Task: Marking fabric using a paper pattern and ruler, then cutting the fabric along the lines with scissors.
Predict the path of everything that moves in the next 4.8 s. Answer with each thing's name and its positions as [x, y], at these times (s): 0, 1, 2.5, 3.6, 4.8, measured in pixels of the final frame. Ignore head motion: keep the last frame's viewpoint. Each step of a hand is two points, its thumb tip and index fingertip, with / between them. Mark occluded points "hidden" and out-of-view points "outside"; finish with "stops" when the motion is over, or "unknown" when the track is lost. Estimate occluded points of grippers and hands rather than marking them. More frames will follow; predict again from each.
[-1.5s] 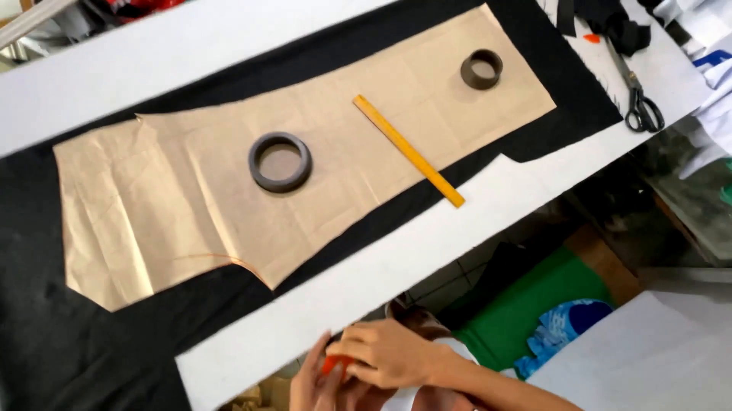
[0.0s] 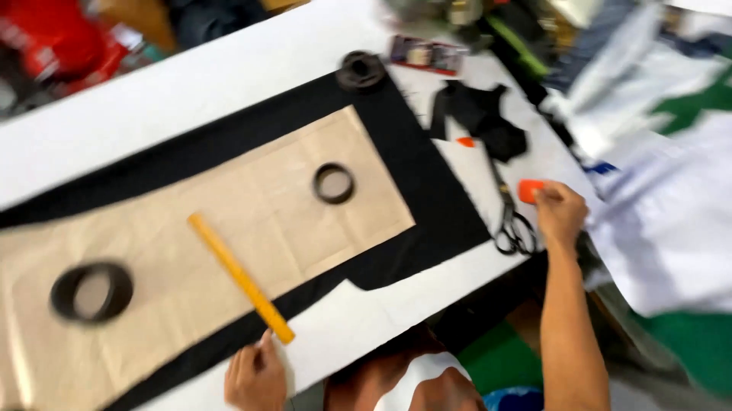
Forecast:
yellow ruler: [240, 277] [294, 245] [526, 151] stops
black tailor's scissors: [506, 201] [506, 201] [502, 199] [468, 331] [461, 301]
left hand: [264, 331]/[264, 357] [355, 326]/[353, 334] [367, 211]/[354, 182] [397, 221]/[370, 165] [399, 218]/[370, 164]
right hand: [536, 191]/[543, 182] [379, 312]/[370, 298] [502, 240]/[518, 214] [490, 372]/[483, 340] [475, 337]/[470, 303]

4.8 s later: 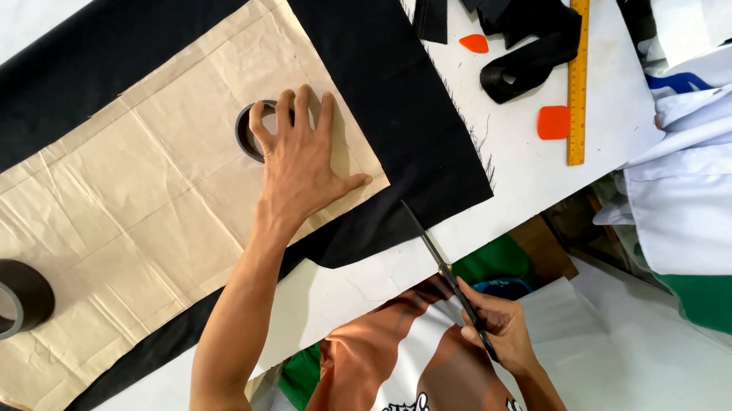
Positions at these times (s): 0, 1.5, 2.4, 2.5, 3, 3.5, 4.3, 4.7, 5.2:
black tailor's scissors: [450, 277] [443, 270] [428, 241] [427, 241] [418, 232] [410, 216] [395, 187] [391, 179] [387, 170]
right hand: [461, 329]/[460, 278] [450, 325]/[456, 276] [438, 304]/[444, 254] [436, 303]/[443, 253] [423, 293]/[433, 247] [419, 283]/[427, 236] [405, 255]/[415, 209] [402, 252]/[411, 204] [398, 242]/[406, 195]

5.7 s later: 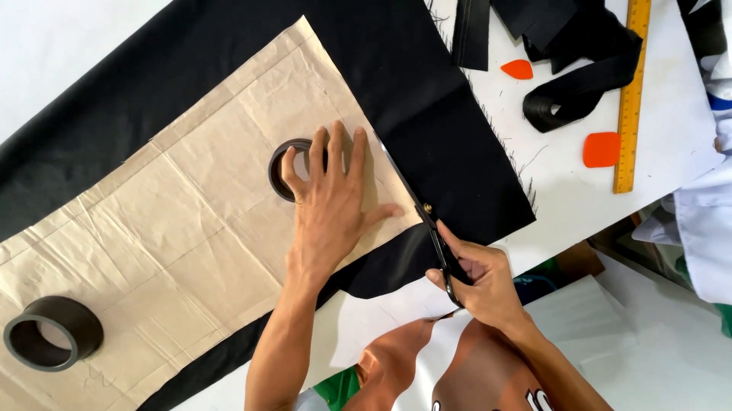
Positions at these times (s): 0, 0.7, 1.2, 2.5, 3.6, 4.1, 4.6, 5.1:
black tailor's scissors: [427, 218] [417, 204] [409, 190] [393, 165] [378, 140] [373, 128] [366, 116] [358, 103]
left hand: [406, 207]/[357, 135] [367, 166]/[336, 95] [364, 169]/[327, 67] [367, 170]/[315, 49] [370, 170]/[311, 46] stops
right hand: [428, 274]/[437, 223] [420, 264]/[428, 214] [411, 250]/[420, 201] [394, 225]/[404, 172] [381, 199]/[391, 144] [376, 188]/[383, 135] [373, 176]/[376, 124] [365, 162]/[370, 111]

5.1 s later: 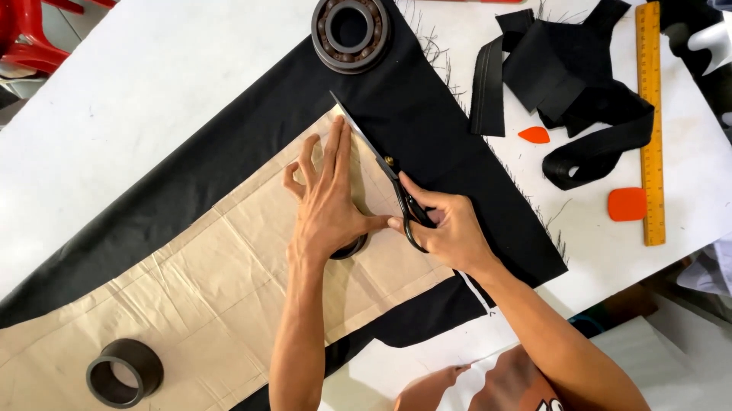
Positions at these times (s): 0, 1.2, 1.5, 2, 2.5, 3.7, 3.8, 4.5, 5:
black tailor's scissors: [388, 171] [556, 265] [559, 246] [533, 227] [527, 230] [495, 252] [494, 251] [477, 251] [463, 261]
left hand: [398, 227]/[346, 125] [425, 347]/[417, 349] [431, 340]/[412, 349] [441, 327]/[417, 339] [438, 335]/[414, 344] [439, 330]/[414, 343] [440, 331]/[414, 343] [445, 327]/[414, 334] [446, 329]/[416, 337]
right hand: [395, 223]/[398, 177] [617, 301]/[567, 258] [629, 264]/[568, 239] [597, 235]/[542, 219] [586, 237]/[534, 217] [555, 259]/[503, 239] [553, 260]/[503, 239] [539, 255]/[489, 239] [522, 265]/[474, 251]

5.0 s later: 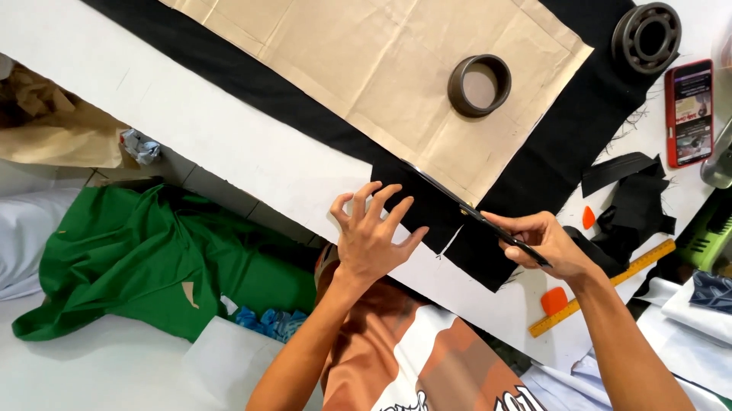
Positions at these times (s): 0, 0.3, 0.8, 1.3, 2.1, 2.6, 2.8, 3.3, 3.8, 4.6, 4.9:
black tailor's scissors: [475, 213] [468, 212] [456, 206] [439, 195] [408, 165] [415, 166] [413, 162] [413, 180] [404, 167] [387, 150] [378, 143]
left hand: [420, 226]/[410, 202] [421, 226]/[410, 203] [418, 226]/[408, 203] [418, 228]/[407, 205] [414, 227]/[406, 206] [416, 228]/[407, 205] [396, 224]/[384, 197] [324, 185]/[306, 138] [323, 177]/[310, 137] [320, 170]/[309, 131] [319, 169]/[308, 131]
right hand: [508, 254]/[490, 217] [499, 253]/[482, 216] [483, 245]/[467, 208] [468, 233]/[453, 196] [442, 204]/[426, 170] [441, 198]/[427, 166] [437, 201]/[420, 166] [439, 224]/[428, 189] [431, 208]/[419, 172] [415, 190]/[401, 152] [409, 180]/[395, 143]

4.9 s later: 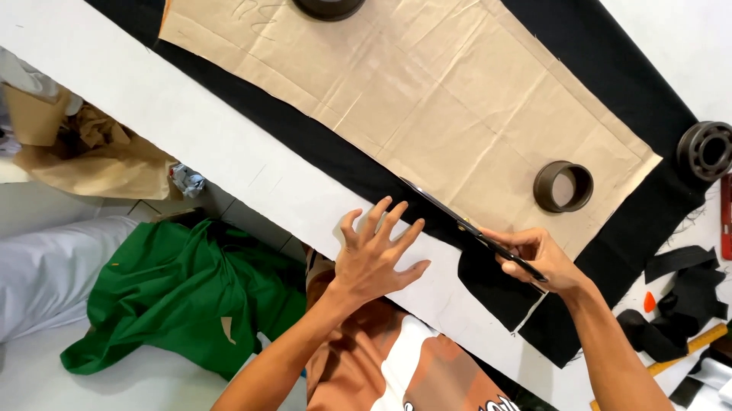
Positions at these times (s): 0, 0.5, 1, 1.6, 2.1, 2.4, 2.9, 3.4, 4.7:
black tailor's scissors: [470, 229] [458, 221] [442, 210] [423, 196] [407, 180] [403, 175] [386, 159] [367, 145] [327, 122]
left hand: [423, 258]/[419, 225] [421, 256]/[418, 226] [419, 257]/[417, 226] [414, 251]/[414, 226] [414, 249]/[413, 224] [413, 248]/[411, 224] [410, 250]/[410, 223] [405, 248]/[405, 219] [381, 274]/[397, 232]
right hand: [503, 269]/[486, 231] [491, 259]/[474, 221] [477, 251]/[459, 213] [457, 235]/[440, 199] [440, 219]/[422, 183] [438, 212]/[421, 177] [425, 197]/[407, 162] [405, 176]/[385, 152] [359, 154]/[344, 126]

